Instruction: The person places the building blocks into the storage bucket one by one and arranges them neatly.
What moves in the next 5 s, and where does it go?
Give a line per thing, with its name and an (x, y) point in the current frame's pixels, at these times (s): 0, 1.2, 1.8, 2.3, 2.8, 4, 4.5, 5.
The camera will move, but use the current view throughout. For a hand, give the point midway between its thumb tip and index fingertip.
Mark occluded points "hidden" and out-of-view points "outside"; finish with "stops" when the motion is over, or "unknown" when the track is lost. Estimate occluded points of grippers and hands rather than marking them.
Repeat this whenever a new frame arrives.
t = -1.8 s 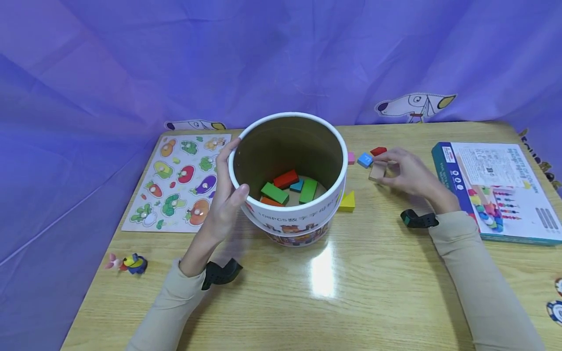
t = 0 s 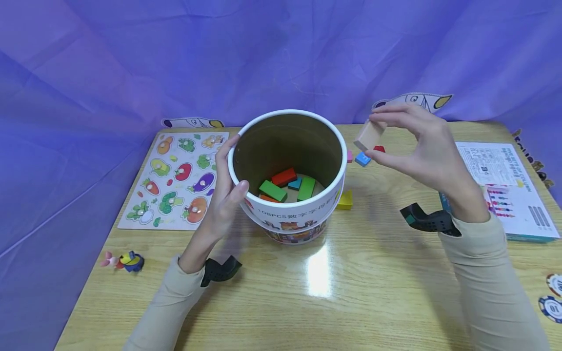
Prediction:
plain wooden block: (370, 136) (319, 188) stops
yellow triangular block: (344, 200) (344, 200) (344, 200) (349, 205) (381, 154) (302, 148) (295, 195) (295, 195)
right hand: (367, 141) (320, 140) (349, 196) (347, 210) (378, 159) (303, 152) (344, 121) (337, 157)

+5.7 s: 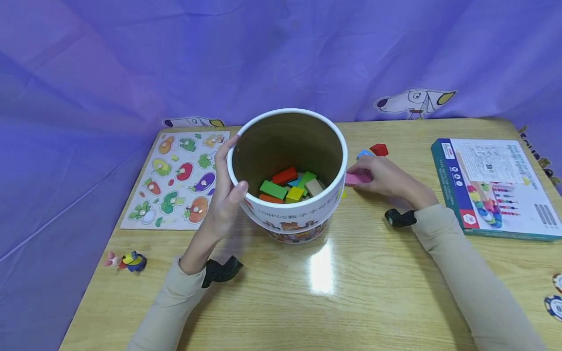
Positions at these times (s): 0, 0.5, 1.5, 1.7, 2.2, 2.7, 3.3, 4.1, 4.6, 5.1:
pink rectangular block: (357, 178) (381, 151) (311, 146) (305, 154) (313, 193) stops
blue square block: (364, 154) (364, 154) (364, 154) (364, 154) (364, 154) (364, 158) (370, 174) (332, 137) (312, 141) (305, 184)
right hand: (349, 180) (375, 153) (306, 149) (306, 150) (351, 130) (358, 160) (365, 175) (328, 143) (309, 146) (344, 129)

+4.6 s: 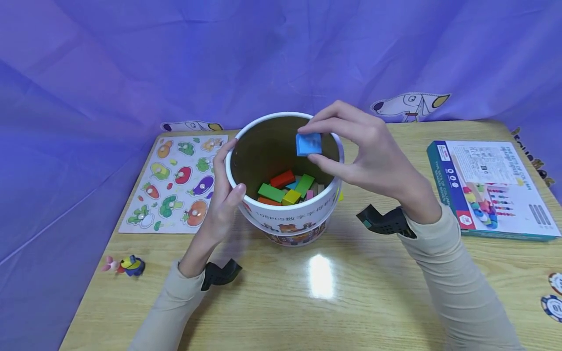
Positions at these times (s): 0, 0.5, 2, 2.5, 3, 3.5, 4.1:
blue square block: (308, 143) (302, 185) stops
yellow cube block: (341, 196) (341, 196) (352, 194) (360, 181) (343, 129) (293, 153) hidden
right hand: (305, 148) (340, 131) (348, 198) (360, 180) (347, 135) (295, 158) (323, 136)

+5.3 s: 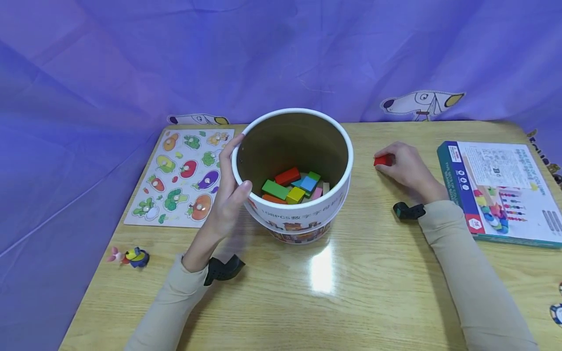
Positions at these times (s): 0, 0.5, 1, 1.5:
small red block: (384, 160) (386, 167) (369, 119) (328, 131)
right hand: (374, 162) (381, 166) (367, 125) (329, 137)

